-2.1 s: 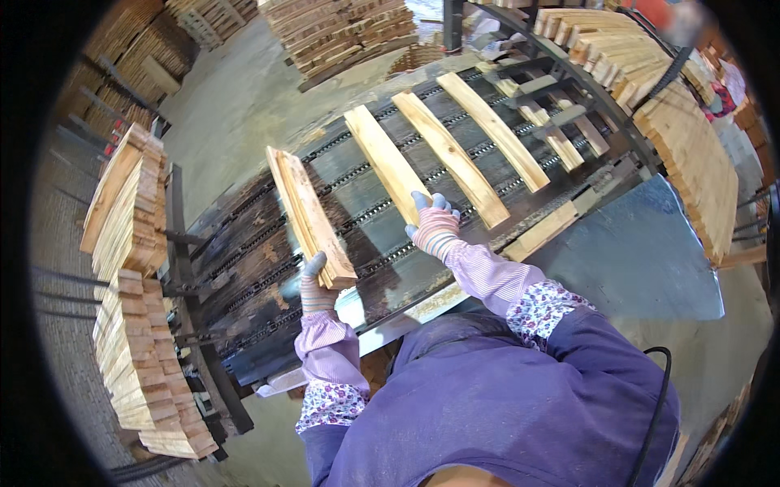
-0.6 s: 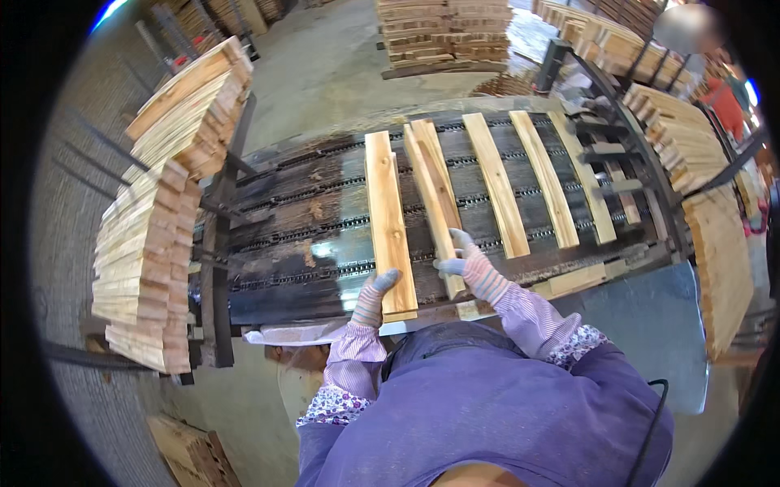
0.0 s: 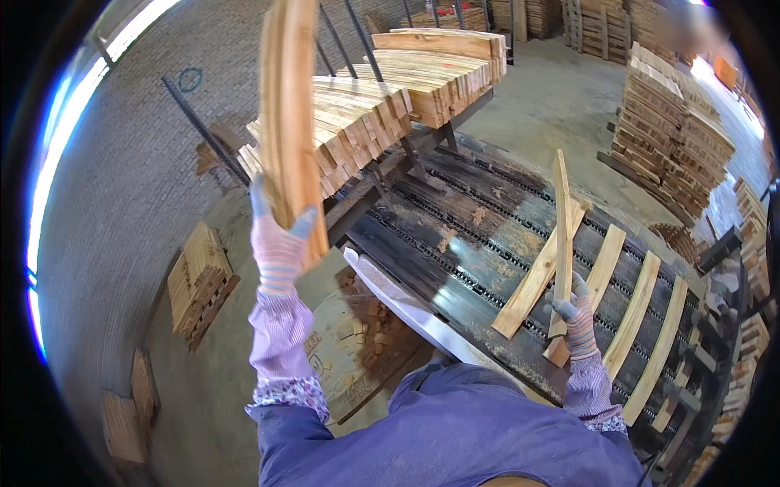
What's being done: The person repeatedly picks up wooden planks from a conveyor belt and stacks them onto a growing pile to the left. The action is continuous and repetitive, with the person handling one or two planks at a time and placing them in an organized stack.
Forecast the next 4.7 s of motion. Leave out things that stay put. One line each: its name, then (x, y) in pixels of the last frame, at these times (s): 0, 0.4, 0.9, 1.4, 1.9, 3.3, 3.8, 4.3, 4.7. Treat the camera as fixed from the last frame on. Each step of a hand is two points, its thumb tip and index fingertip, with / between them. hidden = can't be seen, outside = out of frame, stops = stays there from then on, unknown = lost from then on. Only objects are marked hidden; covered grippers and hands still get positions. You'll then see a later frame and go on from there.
bundle of wooden planks: (285, 128) (268, 189) (295, 211) hidden hidden hidden hidden hidden hidden
knotty wooden plank: (302, 128) (276, 182) (304, 204) hidden hidden hidden hidden hidden hidden
wooden plank: (563, 240) (587, 246) (630, 266) (650, 252) (565, 245) hidden hidden hidden hidden
wooden plank: (537, 270) (537, 270) (537, 270) (534, 239) (545, 246) hidden hidden hidden hidden
wooden plank: (595, 286) (595, 286) (595, 286) (595, 286) (547, 258) (528, 226) (527, 235) (558, 245) (587, 271)
wooden plank: (631, 314) (631, 314) (631, 314) (631, 314) (631, 314) (631, 314) (536, 236) (584, 260) (607, 283)
pale wooden plank: (658, 351) (658, 351) (658, 351) (658, 351) (658, 351) (658, 351) (579, 262) (638, 326) (639, 337)
reddish wooden plank: (676, 384) (676, 384) (676, 384) (676, 384) (676, 384) (676, 384) (676, 384) (676, 384) (607, 281)
pale wooden plank: hidden hidden (690, 385) (690, 385) (690, 385) (690, 385) (690, 385) (622, 323) (618, 326)
left hand: (314, 210)/(268, 174) (273, 160)/(259, 154) (460, 294)/(451, 271) (502, 303)/(502, 277) (524, 304)/(527, 280) (490, 289)/(505, 261) (485, 310)/(496, 263) (526, 313)/(531, 269) (559, 341)/(561, 292)
right hand: (557, 302)/(567, 272) (585, 317)/(591, 284) (620, 338)/(631, 304) (634, 330)/(645, 281) (528, 296)/(546, 281) (565, 144)/(571, 116) (550, 308)/(578, 293) (584, 393)/(620, 377) (620, 389)/(614, 373)

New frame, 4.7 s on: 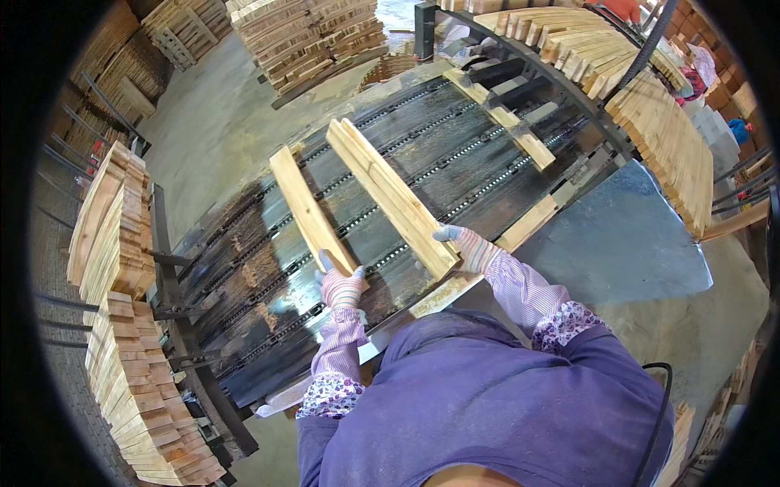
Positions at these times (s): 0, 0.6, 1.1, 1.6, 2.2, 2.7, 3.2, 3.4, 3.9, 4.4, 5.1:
wooden plank: (307, 219) (268, 246) (335, 194) (406, 195) (389, 208) (382, 199) (370, 213) (352, 222) (323, 235) (360, 150) (385, 179)
wooden plank: (311, 217) (286, 238) (363, 183) (428, 186) (409, 198) (397, 192) (383, 207) (363, 217) (330, 234) (365, 150) (387, 178)
pale wooden plank: (396, 192) (442, 114) (465, 125) (447, 179) (427, 187) (415, 184) (399, 197) (387, 205) (356, 214) (332, 242) (258, 272)
reddish wooden plank: (314, 212) (281, 242) (346, 194) (413, 195) (393, 205) (389, 197) (379, 208) (362, 216) (337, 227) (386, 143) (398, 167)
pale wooden plank: (386, 200) (436, 121) (463, 131) (448, 180) (428, 187) (418, 182) (404, 194) (391, 202) (361, 210) (336, 238) (260, 266)
wooden plank: (500, 118) (500, 118) (485, 130) (480, 166) (453, 173) (432, 175) (412, 190) (398, 198) (366, 206) (342, 233) (262, 259)
left hand: (361, 271)/(315, 250) (318, 283)/(277, 266) (388, 238)/(373, 223) (478, 230)/(443, 209) (460, 239)/(434, 228) (436, 244)/(434, 239) (436, 256)/(409, 240) (414, 267)/(396, 254) (336, 280)/(342, 272) (365, 293)/(351, 278) (286, 312)/(278, 286)
right hand: (430, 235)/(416, 231) (496, 181)/(497, 146) (506, 175)/(509, 143) (484, 224)/(468, 214) (464, 197)/(435, 199) (438, 233)/(442, 184) (435, 235)/(432, 203) (421, 237)/(416, 210) (347, 308)/(349, 250) (412, 244)/(373, 207) (434, 238)/(409, 217)

